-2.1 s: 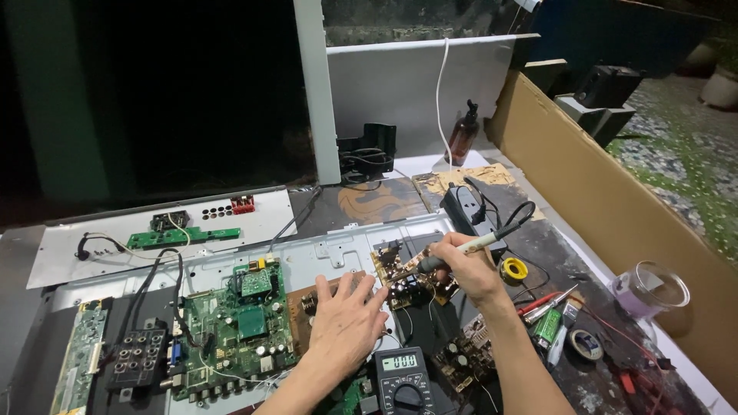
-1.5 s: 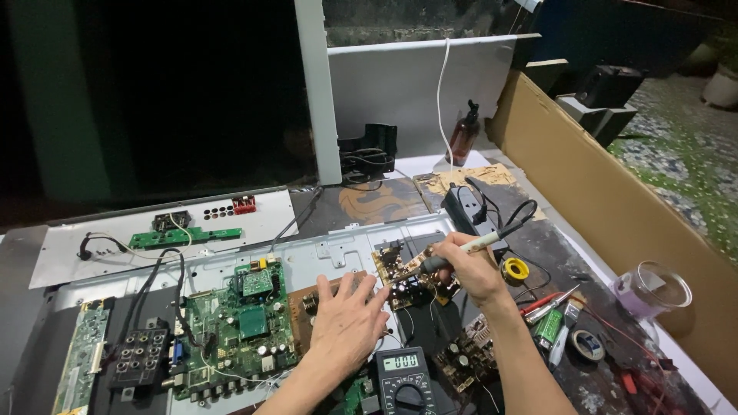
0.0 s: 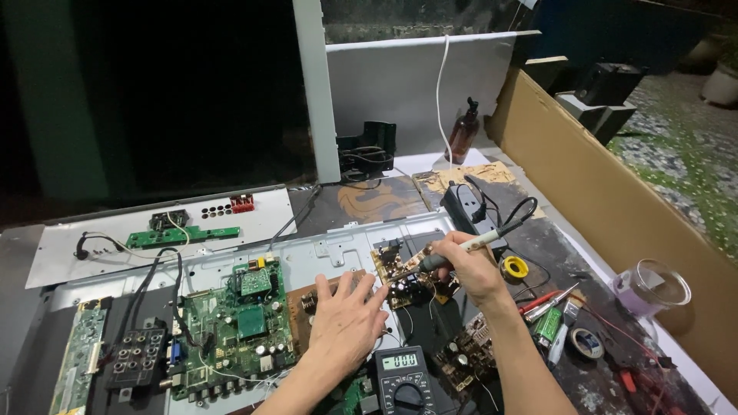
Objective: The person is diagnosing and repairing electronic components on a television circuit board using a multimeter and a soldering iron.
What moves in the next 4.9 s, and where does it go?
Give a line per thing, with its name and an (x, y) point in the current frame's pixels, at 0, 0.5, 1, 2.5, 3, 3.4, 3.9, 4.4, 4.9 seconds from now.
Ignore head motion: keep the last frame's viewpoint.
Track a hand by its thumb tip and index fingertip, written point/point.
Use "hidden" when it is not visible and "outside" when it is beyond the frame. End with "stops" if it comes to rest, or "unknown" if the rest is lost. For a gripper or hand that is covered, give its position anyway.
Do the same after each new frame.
right hand: (433, 244)/(440, 261) (433, 244)/(439, 259) (436, 243)/(439, 257) (446, 234)/(450, 248) (443, 233)/(447, 249) (436, 239)/(438, 254) (434, 240)/(437, 256) stops

